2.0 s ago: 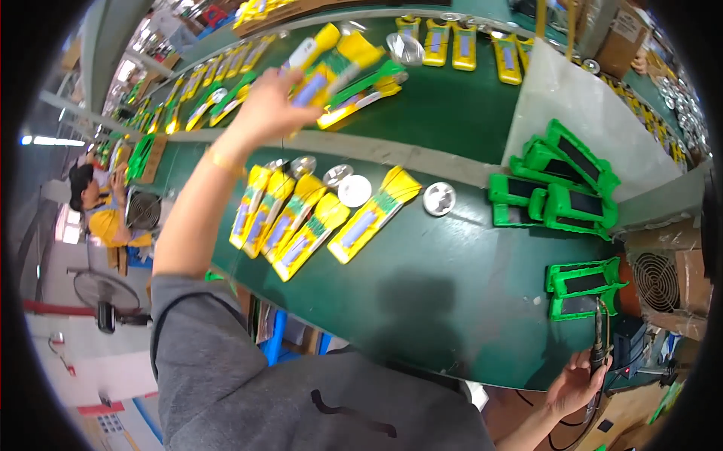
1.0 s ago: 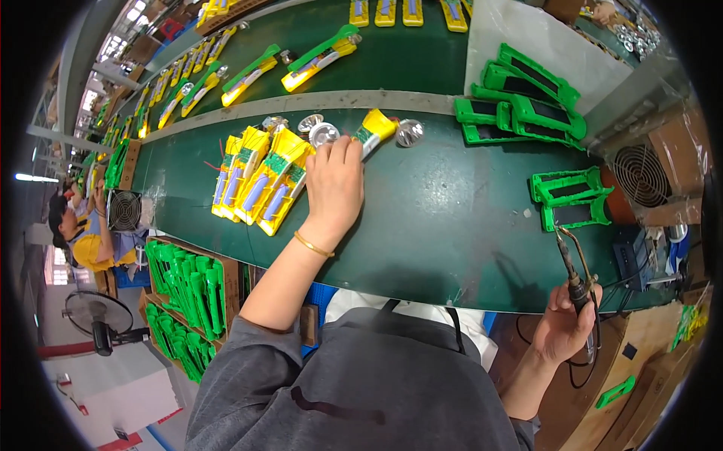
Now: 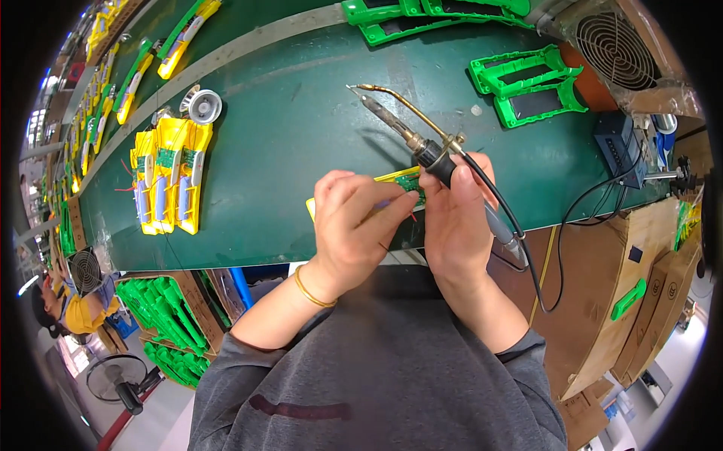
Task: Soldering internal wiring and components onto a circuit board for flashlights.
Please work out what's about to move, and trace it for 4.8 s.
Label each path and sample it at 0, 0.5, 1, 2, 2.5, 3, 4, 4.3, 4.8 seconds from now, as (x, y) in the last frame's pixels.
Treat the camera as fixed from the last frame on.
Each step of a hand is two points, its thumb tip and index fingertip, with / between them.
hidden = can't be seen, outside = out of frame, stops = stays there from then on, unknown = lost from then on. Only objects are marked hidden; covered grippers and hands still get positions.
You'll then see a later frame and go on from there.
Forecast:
soldering iron with solder feed tube: (438, 161) (495, 187) (517, 217) (491, 221) (491, 221) (491, 222) (492, 221) (500, 218) (493, 220)
left hand: (396, 209)/(404, 194) (395, 202)/(397, 198) (392, 206)/(399, 199) (387, 204)/(392, 193) stops
right hand: (462, 170)/(450, 158) (521, 205)/(507, 187) (536, 230)/(531, 214) (493, 233)/(506, 221) (495, 232)/(503, 220) (495, 238)/(505, 223) (491, 230)/(505, 219) (500, 227)/(511, 216) (494, 229)/(506, 218)

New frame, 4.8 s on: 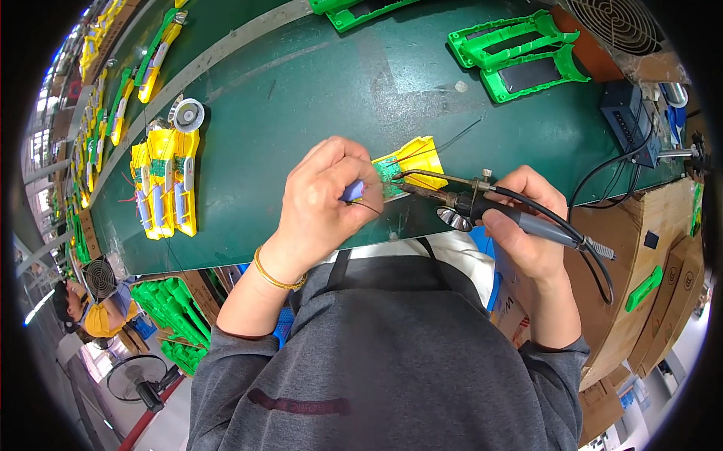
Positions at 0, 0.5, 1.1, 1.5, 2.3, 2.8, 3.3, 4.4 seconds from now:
soldering iron with solder feed tube: (483, 207) (483, 208) (482, 208) (485, 208) (448, 132) (420, 129) (419, 131) (477, 210)
right hand: (484, 218)/(498, 205) (485, 215)/(498, 204) (483, 218)/(499, 205) (485, 217)/(501, 204) (474, 142)/(460, 128) (444, 136)/(433, 128) (445, 138)/(433, 130) (477, 220)/(494, 207)

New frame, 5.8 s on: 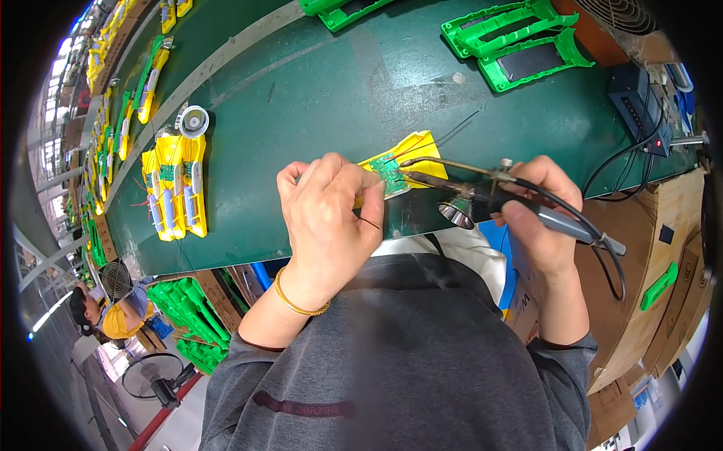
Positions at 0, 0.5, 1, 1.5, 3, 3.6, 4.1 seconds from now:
soldering iron with solder feed tube: (502, 200) (462, 137) (500, 149) (508, 157) (494, 203) (518, 171) (503, 177)
left hand: (371, 184)/(367, 188) (369, 184)/(366, 188) (356, 200)/(345, 181) (371, 203)/(372, 193) (377, 190)/(375, 187) (365, 190)/(362, 179) (369, 185)/(367, 180)
right hand: (498, 209)/(508, 193) (492, 144)/(475, 136) (527, 157)/(512, 146) (533, 168)/(520, 152) (497, 214)/(511, 198) (533, 177)/(534, 166) (520, 185)/(516, 170)

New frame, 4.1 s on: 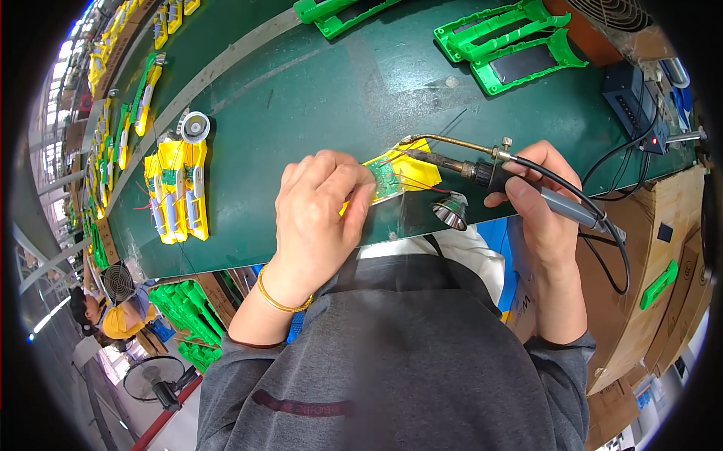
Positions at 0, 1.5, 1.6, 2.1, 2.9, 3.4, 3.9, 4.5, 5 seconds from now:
soldering iron with solder feed tube: (495, 177) (473, 201) (477, 201) (478, 198) (492, 196) (514, 166) (560, 176) (587, 165) (575, 157)
yellow flashlight half with circuit board and reflector: (375, 180) (374, 178) (374, 178) (376, 178) (375, 179) (376, 180) (324, 211) stops
green flashlight cover with solar panel: hidden hidden hidden hidden hidden (324, 2) (324, 2) (379, 20) (316, 106)
green flashlight cover with solar panel: (356, 14) (356, 14) (356, 14) (356, 14) (356, 14) (356, 14) (356, 14) (358, 9) (330, 136)
left hand: (364, 188)/(363, 183) (363, 190)/(361, 186) (362, 191)/(359, 185) (362, 193)/(361, 187) (362, 192)/(360, 186) (361, 191)/(363, 185) (305, 123)/(302, 109) (326, 71)/(325, 60) (437, 156)/(443, 136)
right hand: (511, 185)/(507, 170) (480, 209)/(489, 195) (479, 214)/(489, 196) (479, 204)/(495, 195) (492, 201)/(504, 191) (533, 170)/(526, 162) (579, 181)/(569, 176) (606, 174)/(590, 150) (596, 168)/(576, 146)

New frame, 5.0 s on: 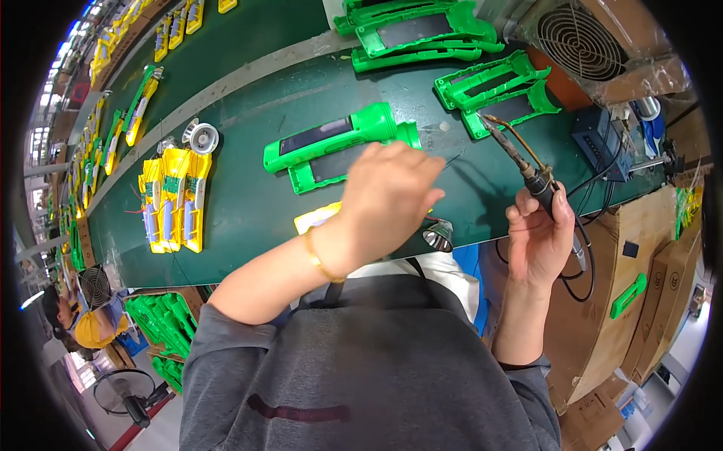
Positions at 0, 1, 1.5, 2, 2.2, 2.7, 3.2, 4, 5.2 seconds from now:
soldering iron with solder feed tube: (543, 189) (456, 159) (431, 98) (410, 91) (414, 79) (412, 192) (401, 201) (387, 199) (448, 194)
green flashlight cover with solar panel: (330, 136) (340, 147) (320, 155) stops
green flashlight cover with solar panel: (339, 165) (339, 165) (365, 196) stops
left hand: (429, 188)/(436, 172) (329, 190)/(326, 188) (336, 198)/(337, 195) (322, 209)/(323, 196) (308, 208)/(312, 194) (304, 192)/(304, 193) (302, 189)/(303, 188) stops
right hand: (560, 197)/(545, 181) (478, 161)/(469, 159) (458, 95)/(444, 94) (441, 86)/(416, 90) (442, 76)/(414, 72) (418, 197)/(425, 185) (395, 206)/(408, 197) (384, 206)/(399, 198) (463, 194)/(459, 189)

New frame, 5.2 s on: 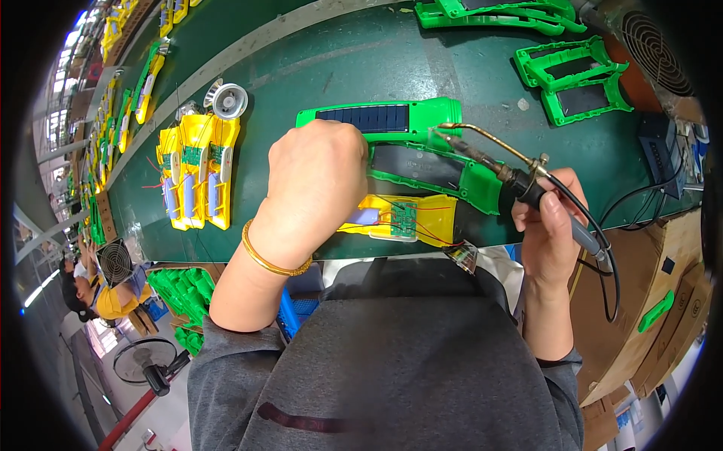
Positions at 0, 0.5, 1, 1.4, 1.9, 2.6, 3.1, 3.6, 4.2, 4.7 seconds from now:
soldering iron with solder feed tube: (526, 189) (539, 196) (541, 194) (564, 205) (569, 216) (537, 206) (535, 206) (532, 205) (565, 214) (551, 172)
left hand: (345, 163)/(347, 162) (346, 164)/(338, 164) (418, 212)/(425, 201) (437, 203)/(442, 195) (434, 186)/(437, 179) (424, 187)/(427, 184) (430, 178)/(431, 179) (436, 177)/(427, 184) stops
right hand: (546, 194)/(537, 184) (564, 203)/(551, 191) (567, 204)/(549, 188) (586, 218)/(570, 205) (587, 230)/(580, 213) (540, 214)/(552, 206) unknown

